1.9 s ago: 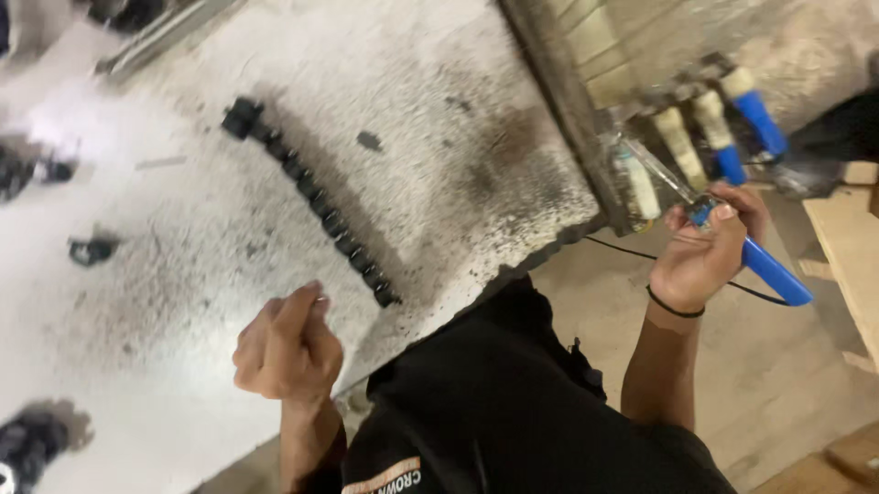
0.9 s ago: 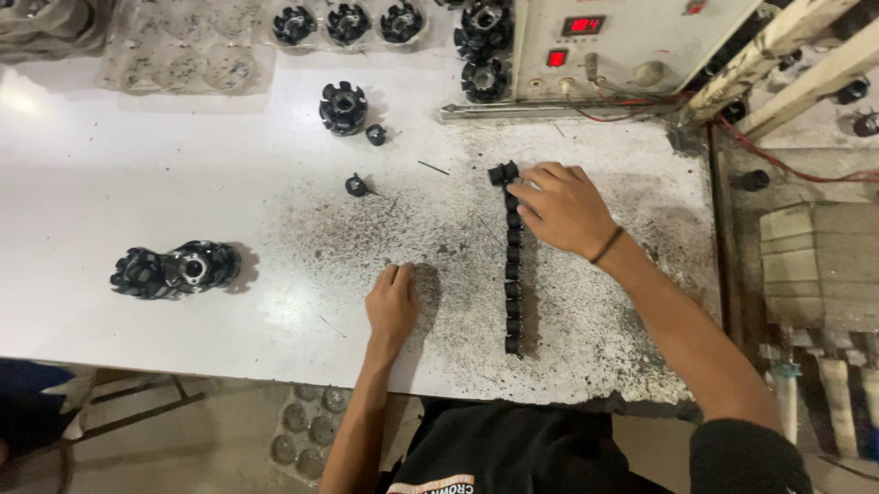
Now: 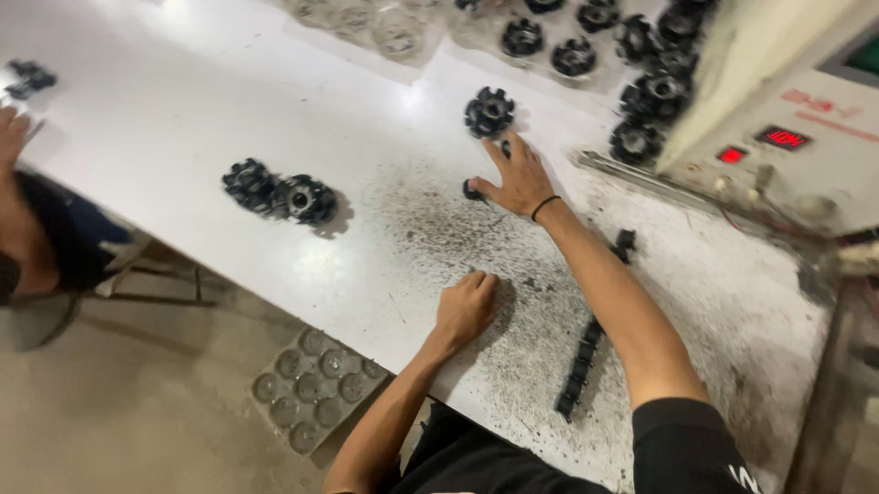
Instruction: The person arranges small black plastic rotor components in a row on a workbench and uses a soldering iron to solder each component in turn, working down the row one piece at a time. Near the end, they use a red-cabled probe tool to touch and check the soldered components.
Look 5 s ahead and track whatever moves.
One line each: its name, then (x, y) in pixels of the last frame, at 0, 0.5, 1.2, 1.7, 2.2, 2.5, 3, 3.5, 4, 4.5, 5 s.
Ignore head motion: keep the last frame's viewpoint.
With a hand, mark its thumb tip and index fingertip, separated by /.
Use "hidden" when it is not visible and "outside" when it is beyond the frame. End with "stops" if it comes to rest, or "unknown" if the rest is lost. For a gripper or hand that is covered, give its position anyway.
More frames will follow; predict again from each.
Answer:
small black plastic coil bobbin: (505, 147) hidden hidden (721, 354) (720, 353) (720, 353) (720, 353) (721, 362) (670, 369) (653, 378) (636, 375)
small black plastic coil bobbin: (472, 189) (514, 188) (700, 329) (670, 361) (650, 347) (641, 335) (637, 320) (646, 327) stops
left hand: (490, 301)/(492, 285) (494, 289)/(494, 277) (580, 184)/(599, 179) (623, 245)/(629, 227) (621, 253)/(633, 229) (628, 255)/(639, 231) (627, 248)/(639, 229) (643, 335)/(654, 316) (642, 315)/(649, 303) (638, 317)/(639, 310) (641, 330)/(644, 322)
right hand: (467, 183)/(483, 135) (497, 196)/(519, 188) (691, 335)/(709, 308) (665, 371)/(680, 352) (661, 364)/(658, 368) (648, 345)/(648, 354) (642, 330)/(649, 337) (707, 385)/(710, 348) (673, 377)/(679, 362) (659, 388)/(657, 370) (638, 383)/(644, 379)

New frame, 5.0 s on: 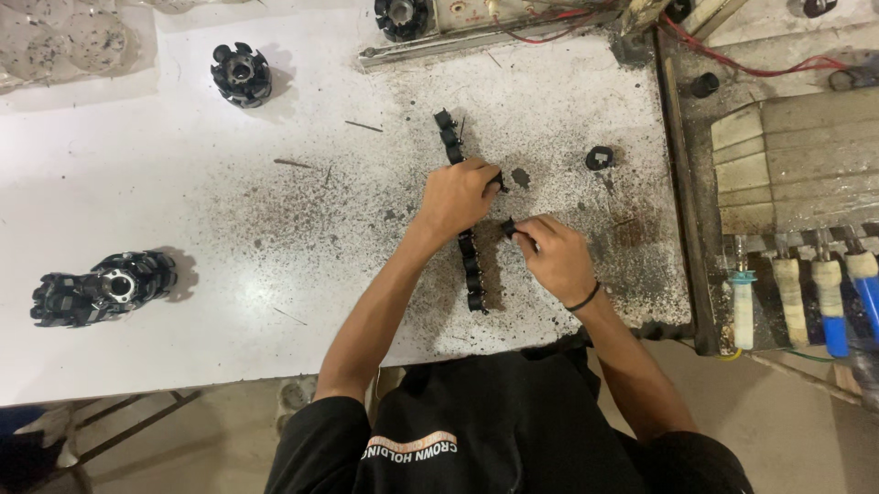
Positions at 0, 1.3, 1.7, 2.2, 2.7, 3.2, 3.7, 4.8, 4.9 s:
cream-handled soldering iron: (791, 296) (791, 296) (791, 296) (781, 289) (770, 375) (608, 275) (632, 249) (601, 237) (601, 236)
small black plastic coil bobbin: (599, 158) (510, 225) (517, 223) stops
small black plastic coil bobbin: (510, 228) (505, 204) stops
thin solder wire: hidden hidden hidden (589, 356) (612, 352) (619, 274) hidden (514, 192) (515, 191)
left hand: (494, 186)/(493, 176) (507, 214)/(508, 180) (493, 207)/(505, 184) (577, 345)/(593, 340) (613, 350)/(615, 357) (611, 282)/(622, 280) (510, 224)/(533, 212) (501, 202)/(507, 193) (497, 201)/(504, 191)
right hand: (516, 234)/(519, 227) (517, 237)/(523, 235) (632, 242)/(640, 240) (804, 300)/(817, 301) (750, 363)/(781, 370) (595, 327)/(612, 310) (632, 247)/(621, 226) (585, 233)/(586, 214) (585, 233)/(585, 214)

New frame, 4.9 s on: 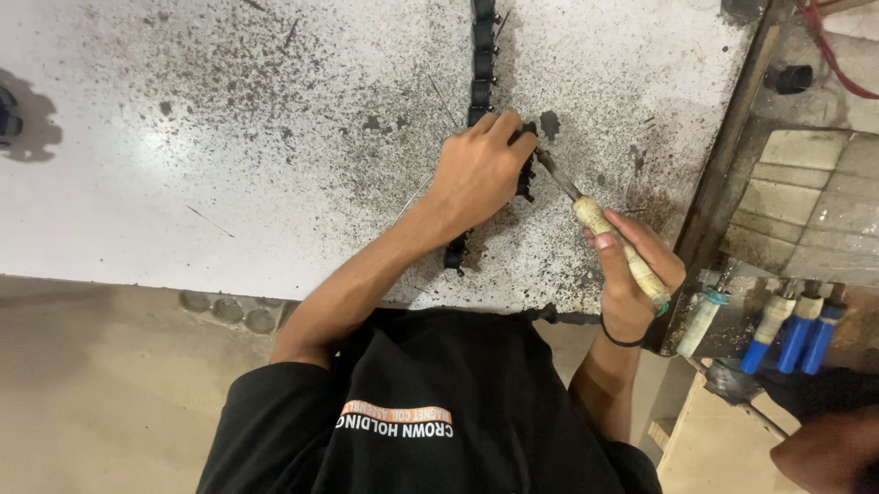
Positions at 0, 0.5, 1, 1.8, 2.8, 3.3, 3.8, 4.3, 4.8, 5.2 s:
cream-handled soldering iron: (617, 244) (618, 248) (614, 250) (614, 279) (615, 299) (609, 298) (627, 302) (644, 253) (628, 224) (624, 225)
thin solder wire: (533, 150) (535, 151) (536, 155) (530, 180) (526, 198) (529, 203) (523, 185) (531, 188) (535, 158) (539, 134)
left hand: (507, 154)/(520, 144) (512, 153)/(519, 149) (521, 152)/(527, 148) (503, 183)/(515, 173) (493, 204)/(512, 194) (502, 207)/(519, 199) (505, 197)/(515, 189) (505, 207)/(526, 184) (521, 139)/(543, 126) (524, 144)/(532, 138)
right hand: (602, 237)/(610, 213) (602, 236)/(611, 213) (600, 242)/(609, 217) (600, 268)/(609, 245) (600, 289)/(612, 268) (593, 287)/(606, 266) (620, 292)/(627, 267) (647, 251)/(642, 214) (612, 214)/(616, 197) (609, 215)/(612, 199)

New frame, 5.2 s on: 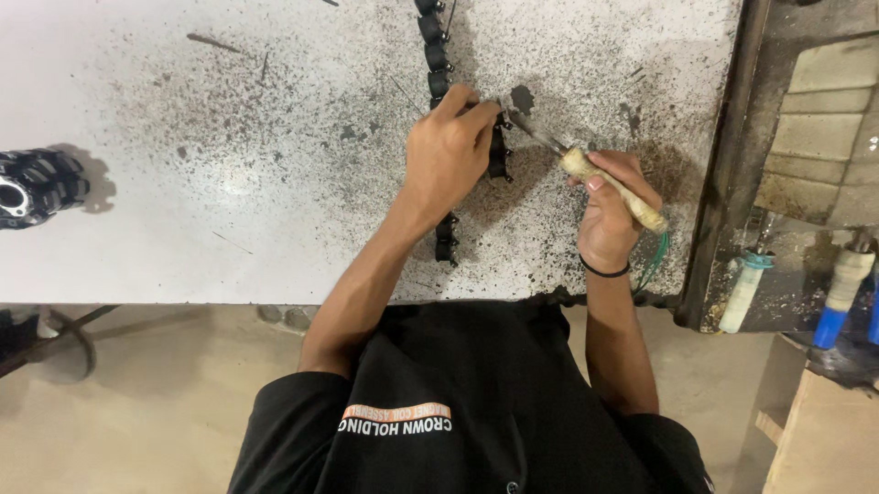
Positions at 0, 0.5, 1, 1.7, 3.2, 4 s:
cream-handled soldering iron: (610, 187) (612, 183) (612, 183) (612, 183) (610, 215) (609, 216)
thin solder wire: (500, 106) (503, 108) (502, 108) (502, 114) (503, 141) (505, 137)
left hand: (487, 120)/(493, 112) (489, 115)/(496, 112) (490, 120)/(494, 115) (491, 114)/(492, 109) (487, 153)/(495, 142) (485, 146)/(495, 136)
right hand: (596, 178)/(595, 160) (600, 176)/(597, 158) (604, 175)/(601, 158) (600, 177)/(598, 159) (599, 205)/(598, 190) (596, 205)/(596, 190)

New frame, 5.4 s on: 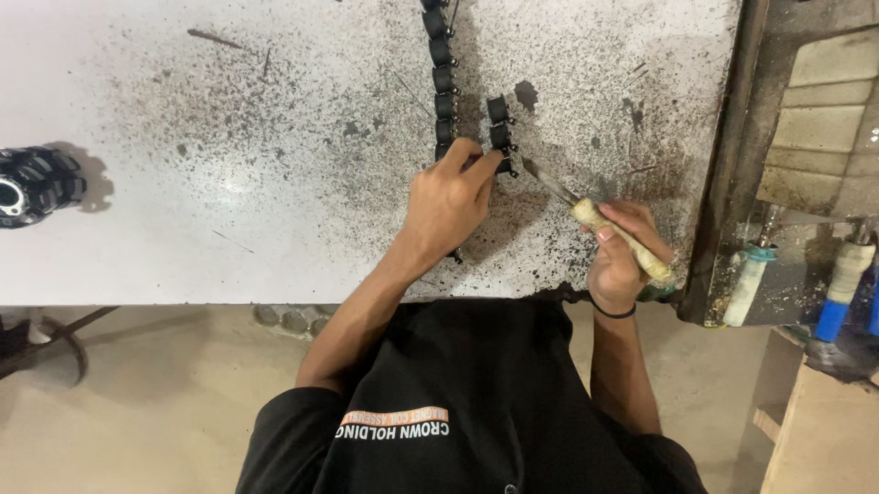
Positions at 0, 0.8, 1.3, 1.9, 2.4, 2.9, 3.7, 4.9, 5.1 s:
cream-handled soldering iron: (618, 236) (613, 237) (598, 251) (608, 248) (601, 252) (659, 272) (865, 323) stops
left hand: (488, 166)/(497, 153) (492, 171)/(502, 160) (498, 172)/(504, 163) (496, 172)/(501, 163) (488, 170)/(500, 162) (466, 172)/(465, 165) (342, 119)/(340, 115) stops
right hand: (606, 228)/(606, 209) (599, 231)/(597, 212) (585, 239)/(590, 218) (593, 238)/(598, 216) (587, 241)/(593, 221) (655, 258)/(660, 237) (839, 342)/(834, 319) unknown

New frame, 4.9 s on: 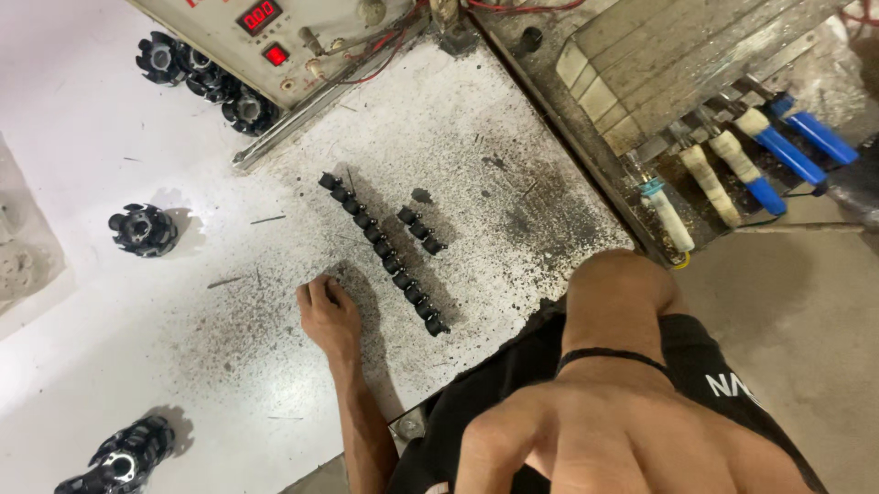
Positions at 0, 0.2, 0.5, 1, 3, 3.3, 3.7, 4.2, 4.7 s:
red-cabled test probe: hidden hidden hidden hidden hidden outside (671, 180) (778, 153) (543, 236)

